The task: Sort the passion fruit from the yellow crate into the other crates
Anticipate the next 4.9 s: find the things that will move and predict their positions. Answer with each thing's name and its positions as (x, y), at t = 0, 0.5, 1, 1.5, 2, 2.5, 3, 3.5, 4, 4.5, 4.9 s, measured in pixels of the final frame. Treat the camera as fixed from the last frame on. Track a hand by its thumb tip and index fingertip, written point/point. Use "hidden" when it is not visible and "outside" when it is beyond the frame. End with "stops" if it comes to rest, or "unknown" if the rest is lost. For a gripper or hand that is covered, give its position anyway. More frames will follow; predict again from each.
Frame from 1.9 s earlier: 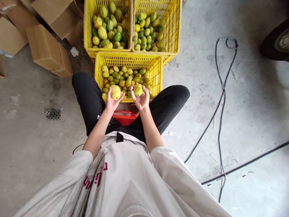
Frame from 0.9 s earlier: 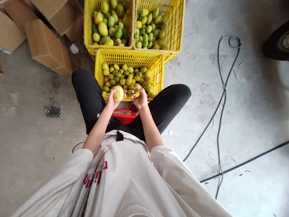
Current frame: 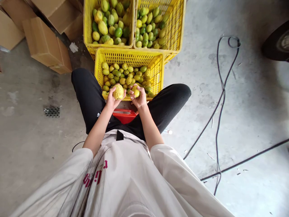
right hand: (136, 84)/(136, 86) (142, 82)/(139, 81) (132, 85)/(133, 86) (137, 82)/(134, 82) (137, 84)/(136, 82) (132, 84)/(131, 85) (139, 82)/(135, 83) (131, 85)/(133, 86) (136, 84)/(134, 83) (136, 79)/(130, 84) (132, 82)/(130, 84)

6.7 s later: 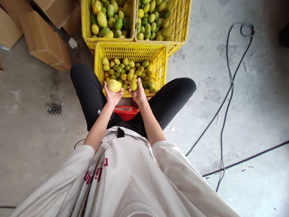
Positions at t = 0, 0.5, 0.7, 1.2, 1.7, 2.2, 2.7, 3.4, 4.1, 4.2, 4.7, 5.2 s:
large pale yellow fruit: (114, 86) (113, 86) (113, 85) (115, 85) (117, 86) (118, 85) (121, 87) (120, 89) (123, 87) (124, 88) (123, 88) (120, 89)
small yellow-green fruit: (134, 85) (132, 90) (132, 90) (130, 86) (128, 87) (131, 87) (131, 86) (132, 86) (134, 88) (134, 88) (132, 87) (130, 86)
left hand: (102, 81)/(116, 82) (102, 81)/(115, 83) (103, 80)/(115, 81) (104, 79)/(115, 80) (109, 81)/(118, 82) (116, 82)/(120, 82) (119, 84)/(124, 84) (119, 84)/(124, 84) (117, 81)/(123, 80) (118, 81)/(123, 81) (117, 82)/(125, 83) (113, 82)/(122, 82)
right hand: (136, 75)/(132, 80) (133, 80)/(130, 85) (134, 80)/(129, 86) (134, 76)/(132, 82) (130, 79)/(129, 82) (134, 79)/(132, 81) unknown

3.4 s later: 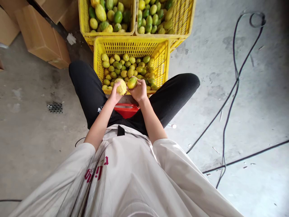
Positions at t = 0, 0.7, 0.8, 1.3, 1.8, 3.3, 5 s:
small yellow-green fruit: (132, 83) (135, 85) (134, 85) (133, 85) (130, 83) (133, 87) (138, 85)
left hand: (119, 82)/(124, 81) (117, 79)/(123, 77) (118, 78)/(123, 78) (117, 79)/(126, 80) (113, 79)/(122, 80) (117, 80)/(120, 82) (105, 77)/(114, 76)
right hand: (136, 73)/(132, 77) (134, 74)/(134, 80) (134, 74)/(134, 80) (132, 74)/(133, 79) (130, 79)/(131, 77) (133, 75)/(133, 81) (140, 73)/(138, 78)

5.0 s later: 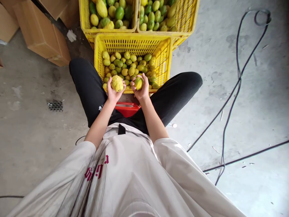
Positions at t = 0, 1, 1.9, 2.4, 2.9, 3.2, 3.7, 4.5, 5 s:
left hand: (105, 75)/(115, 74) (112, 77)/(117, 79) (112, 76)/(117, 75) (115, 78)/(120, 78) (111, 78)/(119, 74) (112, 76)/(119, 76) (113, 78)/(122, 76) (115, 77)/(121, 79) (111, 75)/(118, 77)
right hand: (141, 71)/(138, 76) (135, 72)/(138, 76) (142, 71)/(142, 75) (139, 74)/(140, 76) (145, 70)/(142, 73) (143, 70)/(141, 76) (143, 70)/(140, 74) (137, 74)/(138, 78) (141, 74)/(139, 79)

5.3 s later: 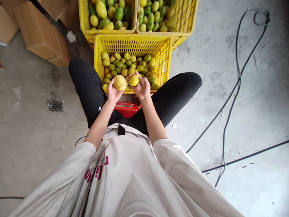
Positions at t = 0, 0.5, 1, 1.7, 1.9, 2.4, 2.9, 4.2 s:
small yellow-green fruit: (134, 81) (137, 87) (138, 87) (137, 86) (136, 88) (135, 84) (137, 86) (131, 82)
right hand: (140, 74)/(139, 74) (135, 74)/(137, 79) (136, 76)/(137, 81) (135, 76)/(138, 79) (132, 78)/(136, 81) (136, 78)/(136, 77) (137, 77)/(135, 80) (134, 77)/(136, 78)

